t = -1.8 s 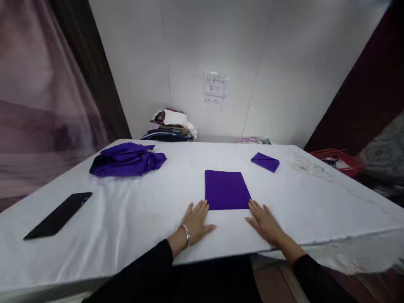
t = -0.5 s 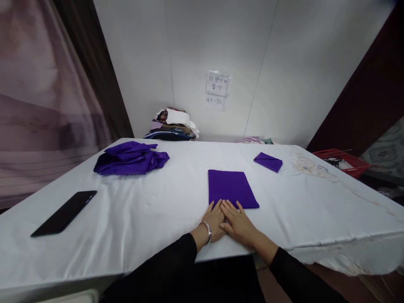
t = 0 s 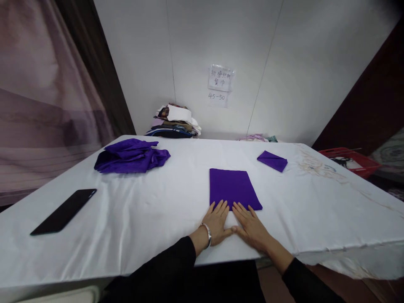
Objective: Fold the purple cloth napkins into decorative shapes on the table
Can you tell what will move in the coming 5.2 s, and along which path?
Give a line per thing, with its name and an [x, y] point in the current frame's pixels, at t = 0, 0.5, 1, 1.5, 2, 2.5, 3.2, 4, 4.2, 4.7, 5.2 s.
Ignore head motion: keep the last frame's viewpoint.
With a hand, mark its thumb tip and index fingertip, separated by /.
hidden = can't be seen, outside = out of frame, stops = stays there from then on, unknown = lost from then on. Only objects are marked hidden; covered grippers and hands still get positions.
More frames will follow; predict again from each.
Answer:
left hand: [235, 228]/[231, 207] [237, 230]/[231, 207] [239, 230]/[232, 206] [261, 234]/[251, 208] [221, 231]/[213, 209] [223, 196]/[218, 184] [220, 182]/[214, 174] [220, 183]/[213, 174] [220, 182]/[213, 174] [242, 185]/[234, 175] [216, 171]/[209, 165]
right hand: [232, 228]/[230, 208] [252, 224]/[248, 209] [255, 223]/[253, 208] [256, 223]/[252, 208] [256, 223]/[253, 209] [256, 222]/[253, 209] [228, 189]/[228, 178] [237, 175]/[240, 169] stops

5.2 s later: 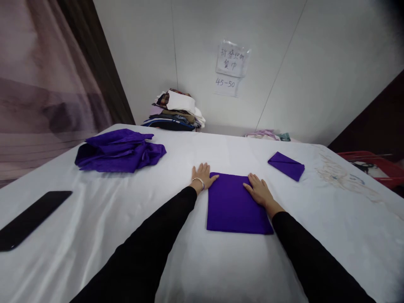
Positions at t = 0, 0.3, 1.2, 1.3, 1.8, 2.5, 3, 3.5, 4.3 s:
left hand: [218, 175]/[210, 165] [202, 170]/[196, 164] [229, 224]/[226, 202] [230, 225]/[226, 202] [240, 230]/[232, 204] unknown
right hand: [244, 184]/[247, 175] [244, 183]/[247, 175] [219, 205]/[225, 190] [227, 205]/[234, 190] [258, 207]/[265, 195] [258, 209]/[261, 197] [259, 210]/[261, 198] [199, 195]/[200, 177] [201, 163]/[206, 155]

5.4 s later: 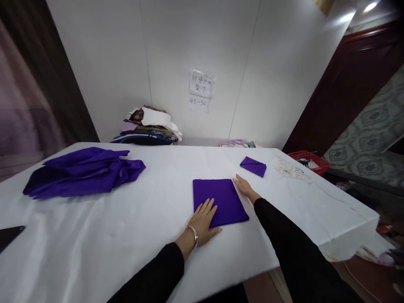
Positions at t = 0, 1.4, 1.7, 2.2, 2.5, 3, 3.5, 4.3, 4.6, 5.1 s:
purple cloth napkin: [218, 200] [184, 215] [182, 213] [176, 219] [176, 224] [171, 220] stops
left hand: [220, 229]/[217, 207] [201, 240]/[205, 237] [196, 232]/[200, 231] [181, 243]/[190, 236] [178, 256]/[187, 248] [144, 257]/[139, 230] [127, 258]/[125, 233] [127, 256]/[126, 239] [121, 263]/[125, 243] [121, 261]/[125, 247]
right hand: [234, 179]/[236, 175] [221, 217]/[213, 210] [224, 223]/[215, 211] [205, 234]/[199, 211] [205, 241]/[196, 237] [178, 203]/[176, 205] [174, 200]/[173, 196] stops

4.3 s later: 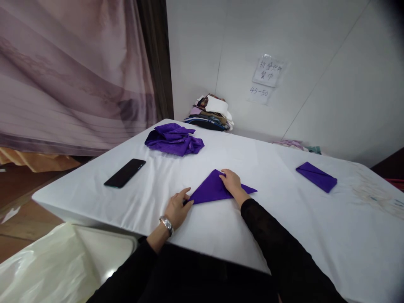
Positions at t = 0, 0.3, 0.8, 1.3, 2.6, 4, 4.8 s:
purple cloth napkin: [217, 189] [217, 188] [217, 189] [217, 189] [221, 187] [224, 183] [223, 188]
left hand: [190, 201]/[191, 189] [187, 203]/[190, 191] [187, 202]/[190, 194] [184, 209]/[187, 203] [222, 190]/[223, 181] [224, 188]/[218, 177] [224, 187]/[218, 177]
right hand: [221, 175]/[221, 171] [221, 175]/[221, 171] [221, 175]/[221, 171] [221, 175]/[221, 172] [221, 174]/[221, 171] [240, 170]/[239, 173] [226, 188]/[228, 176]

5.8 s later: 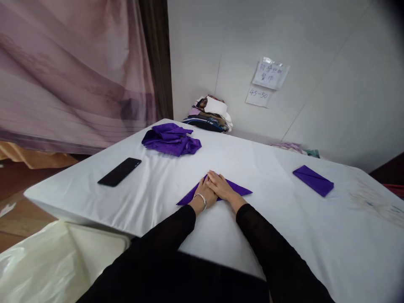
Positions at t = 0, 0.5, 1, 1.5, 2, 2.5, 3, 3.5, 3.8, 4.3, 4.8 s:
left hand: [219, 192]/[221, 178] [200, 192]/[197, 181] [178, 208]/[178, 204] [190, 206]/[190, 206] [185, 203]/[189, 205] [214, 190]/[215, 181] [230, 185]/[221, 172] unknown

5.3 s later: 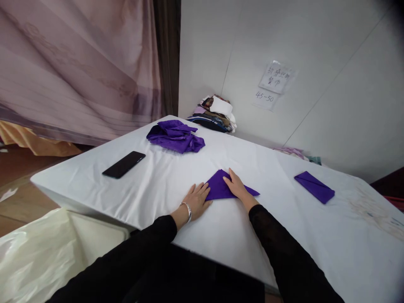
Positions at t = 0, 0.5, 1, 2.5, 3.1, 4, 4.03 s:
right hand: [224, 178]/[228, 169] [224, 174]/[225, 174] [224, 173]/[223, 174] [222, 172]/[222, 168] [222, 171]/[221, 167] [236, 175]/[238, 167] [239, 175]/[240, 167]

